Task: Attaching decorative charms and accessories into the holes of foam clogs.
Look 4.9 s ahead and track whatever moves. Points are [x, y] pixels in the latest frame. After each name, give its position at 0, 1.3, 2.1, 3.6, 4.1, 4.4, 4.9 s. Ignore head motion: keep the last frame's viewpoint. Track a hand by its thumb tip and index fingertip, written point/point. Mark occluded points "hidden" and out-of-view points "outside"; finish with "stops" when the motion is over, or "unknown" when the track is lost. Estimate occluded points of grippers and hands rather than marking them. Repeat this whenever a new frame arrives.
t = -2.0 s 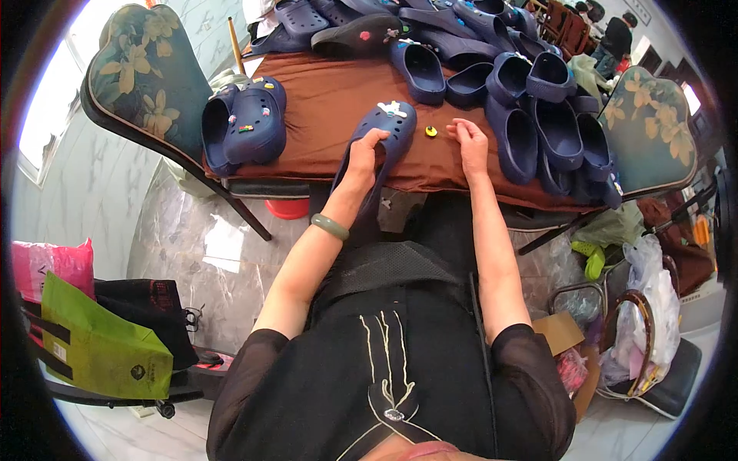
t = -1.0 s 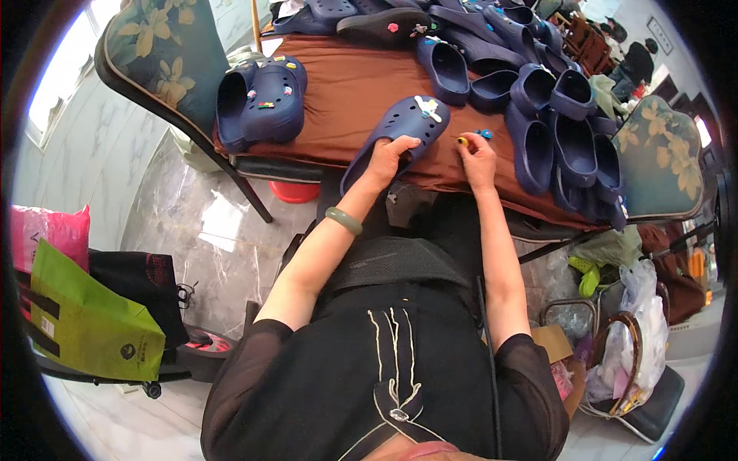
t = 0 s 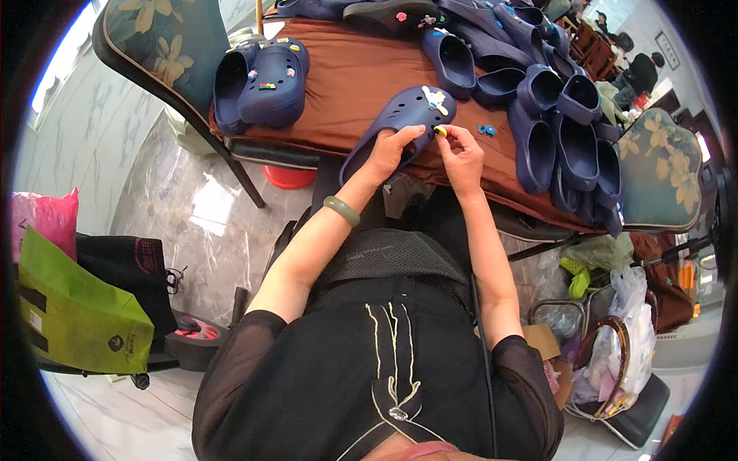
blue shoe charm: [488, 129] [484, 129] [399, 113] [394, 112] stops
right hand: [439, 135]/[442, 126] [487, 126]/[487, 115] [410, 113]/[404, 105] [468, 132]/[473, 128] [441, 122]/[443, 113] [443, 127]/[440, 115] [451, 136]/[434, 115]

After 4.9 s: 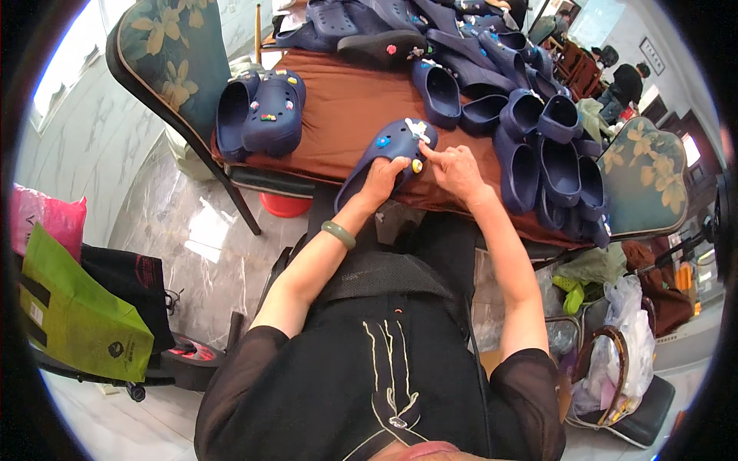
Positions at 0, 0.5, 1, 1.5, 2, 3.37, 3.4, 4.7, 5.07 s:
navy clog with white charm: [389, 157] [387, 154] [381, 128] [385, 129] [381, 129] [478, 97] stops
yellow shoe charm: [416, 166] [415, 158] [412, 123] [413, 125] [411, 124] [414, 139] [414, 139] hidden hidden
left hand: [404, 158]/[405, 167] [401, 145]/[402, 151] [398, 158]/[386, 136] [395, 154]/[387, 133] [392, 158]/[386, 132] [370, 144]/[363, 138] [359, 146]/[350, 139] [299, 103]/[274, 91] [244, 112]/[260, 127]
right hand: [437, 164]/[421, 145] [447, 149]/[443, 143] [456, 158]/[455, 156] stops

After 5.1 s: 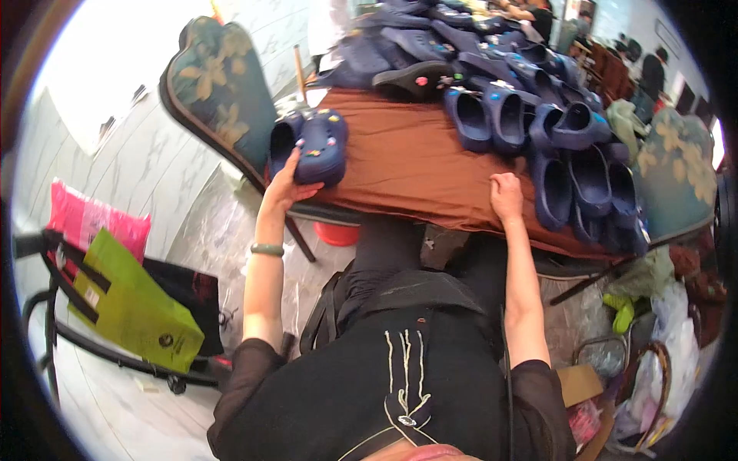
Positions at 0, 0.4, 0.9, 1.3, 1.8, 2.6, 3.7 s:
navy clog with multicolored charms: [319, 152] [319, 164] [333, 148] [350, 182] [451, 177] [455, 205] [440, 207]
left hand: [295, 148]/[311, 161] [296, 167]/[307, 165] [310, 144]/[327, 148] [327, 198]/[345, 173] [470, 216]/[466, 228] [463, 203]/[468, 191] [448, 204]/[458, 191]
right hand: [494, 180]/[493, 178] [495, 181]/[495, 180] [494, 182]/[494, 181] [497, 180]/[496, 180] [497, 182]/[496, 178] [492, 176]/[488, 164] [475, 164]/[472, 168]

